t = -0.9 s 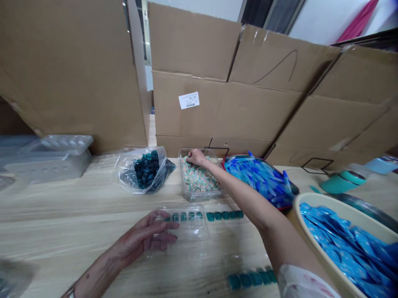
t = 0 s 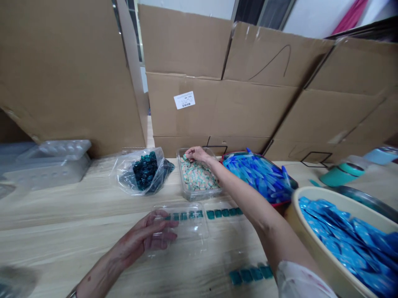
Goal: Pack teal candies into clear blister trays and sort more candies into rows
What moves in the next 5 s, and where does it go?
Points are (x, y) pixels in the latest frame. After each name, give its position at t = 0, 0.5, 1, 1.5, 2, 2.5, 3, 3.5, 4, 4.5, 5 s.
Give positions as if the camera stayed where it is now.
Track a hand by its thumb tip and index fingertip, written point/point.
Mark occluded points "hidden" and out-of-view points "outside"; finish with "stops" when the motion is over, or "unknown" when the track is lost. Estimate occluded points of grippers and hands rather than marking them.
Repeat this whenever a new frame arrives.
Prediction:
clear blister tray: (178, 229) (178, 228) (179, 225) (171, 231) (171, 235) (169, 233) (180, 228) (178, 227) stops
small white-green sachet: (186, 156) (183, 159) (188, 155) (164, 232) (163, 245) (158, 246) (160, 238) stops
left hand: (164, 222)/(168, 215) (166, 221)/(170, 215) (158, 211)/(168, 211) (155, 213)/(172, 216) (155, 215)/(170, 221) (154, 214)/(169, 217) (157, 211)/(169, 213) stops
right hand: (186, 156)/(185, 156) (184, 161)/(183, 159) (189, 156)/(189, 153) (165, 232)/(164, 229) (163, 241)/(160, 253) (163, 235)/(162, 238) (206, 157)/(204, 159) (204, 158)/(203, 158) (203, 159)/(201, 157) stops

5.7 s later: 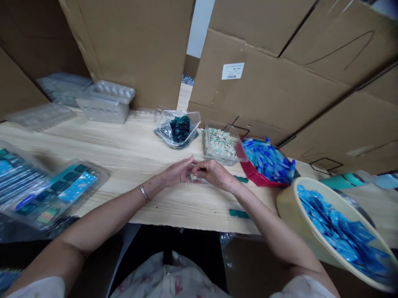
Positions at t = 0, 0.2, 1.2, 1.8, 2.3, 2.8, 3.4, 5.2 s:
clear blister tray: (199, 172) (199, 173) (205, 177) (206, 174) (206, 177) (206, 178) (211, 180) (211, 181)
small white-green sachet: (192, 177) (192, 177) (194, 178) (191, 174) (192, 178) (193, 179) (198, 183) (198, 182)
left hand: (192, 158)/(202, 166) (191, 157)/(201, 165) (198, 161)/(204, 166) (197, 161)/(202, 163) (200, 164)/(202, 165) (199, 164)/(203, 166) (202, 173)/(208, 170) (203, 176)/(206, 169)
right hand: (196, 173)/(193, 176) (196, 172)/(193, 175) (257, 151)/(252, 147) (267, 188)/(265, 188) (278, 160)/(279, 157) unknown

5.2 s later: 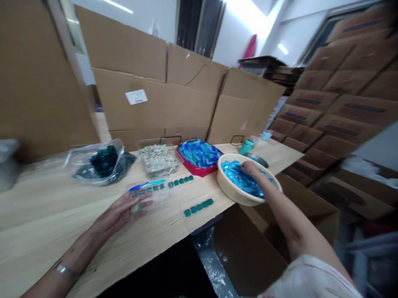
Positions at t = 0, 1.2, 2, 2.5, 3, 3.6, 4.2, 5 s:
clear blister tray: (150, 199) (147, 198) (143, 192) (136, 216) (146, 233) (137, 237) (112, 264) outside
clear tray of teal candies: (199, 208) (199, 208) (196, 211) (200, 198) (146, 216) (138, 220) (112, 247) outside
small white-green sachet: (136, 208) (134, 208) (128, 202) (122, 236) (140, 254) (131, 259) outside hidden
dark blue plastic utensil: (138, 187) (132, 189) (127, 183) (115, 212) (125, 231) (117, 236) (83, 258) hidden
light blue plastic utensil: (157, 182) (150, 183) (147, 175) (137, 195) (142, 210) (137, 213) (117, 232) outside
blue sachet: hidden (156, 195) (150, 188) (146, 209) (158, 221) (151, 225) (131, 254) outside
left hand: (138, 198)/(143, 190) (134, 195)/(140, 190) (128, 190)/(134, 184) (121, 222)/(125, 210) (116, 242)/(139, 219) (122, 243)/(134, 223) (73, 276)/(77, 253) unknown
right hand: (240, 153)/(241, 152) (148, 221)/(146, 204) (200, 231)/(192, 220) (218, 214)/(213, 208) (168, 224)/(175, 214) (156, 233)/(162, 226) (140, 234)/(142, 216) outside

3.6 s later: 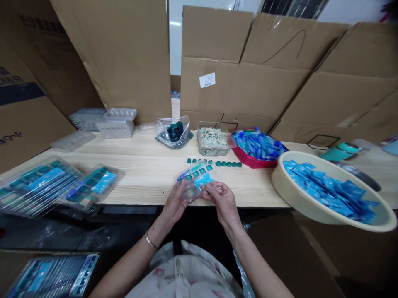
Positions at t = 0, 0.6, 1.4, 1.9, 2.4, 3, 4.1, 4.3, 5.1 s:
clear blister tray: (195, 182) (181, 190) (100, 186) (98, 186) (116, 174) stops
clear tray of teal candies: (196, 174) (178, 182) (91, 180) (90, 179) (91, 174) (91, 174) (91, 174) (91, 174) hidden
small white-green sachet: (189, 194) (167, 201) (82, 205) (88, 200) hidden hidden hidden hidden hidden
dark blue plastic utensil: (183, 176) (166, 180) (72, 185) (71, 189) hidden hidden hidden hidden hidden
light blue plastic utensil: (197, 168) (183, 174) (94, 172) hidden hidden hidden hidden hidden hidden
blue sachet: (203, 181) (187, 193) (109, 185) (104, 183) (100, 180) (100, 180) (100, 180) (100, 180) hidden
clear blister tray: hidden hidden hidden hidden hidden (145, 127) (209, 164) (212, 162) (206, 160)
left hand: (185, 181)/(192, 175) (162, 184)/(162, 176) unknown
right hand: (209, 185)/(212, 185) (196, 182)/(197, 174) (110, 168)/(111, 170) (101, 165)/(112, 171) (164, 168)/(166, 167) (206, 186)/(200, 182) (222, 160)/(220, 154) (231, 164)/(226, 159) (229, 136)/(225, 137)

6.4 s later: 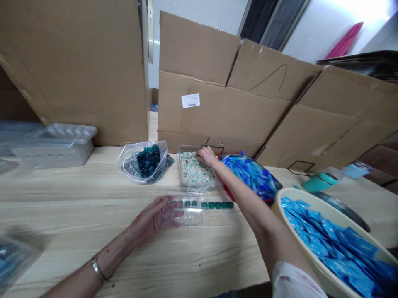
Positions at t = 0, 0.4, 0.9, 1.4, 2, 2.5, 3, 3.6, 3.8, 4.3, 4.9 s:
right hand: (198, 156)/(198, 159) (199, 160)/(199, 163) (198, 158)/(197, 159) (198, 160)/(197, 160) (201, 158)/(199, 158) (198, 162)/(196, 163) (198, 160)/(196, 162) (198, 162)/(197, 165) (199, 161)/(197, 163) (201, 158)/(198, 157) (200, 167)/(196, 167)

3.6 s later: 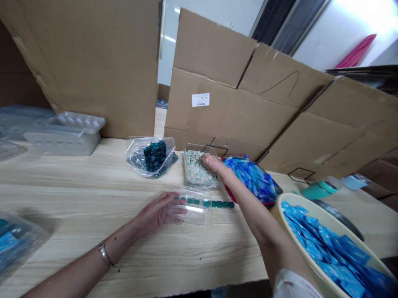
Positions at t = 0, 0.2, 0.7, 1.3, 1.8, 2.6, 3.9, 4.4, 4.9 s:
small white-green sachet: hidden hidden hidden hidden (204, 166) (169, 214) (172, 211) stops
right hand: (202, 161)/(201, 164) (202, 160)/(201, 162) (205, 157)/(202, 156) (203, 166)/(200, 165) (202, 166)/(202, 162) (173, 210)/(169, 217) (200, 152)/(200, 151) (202, 150)/(203, 149) (197, 153)/(195, 152)

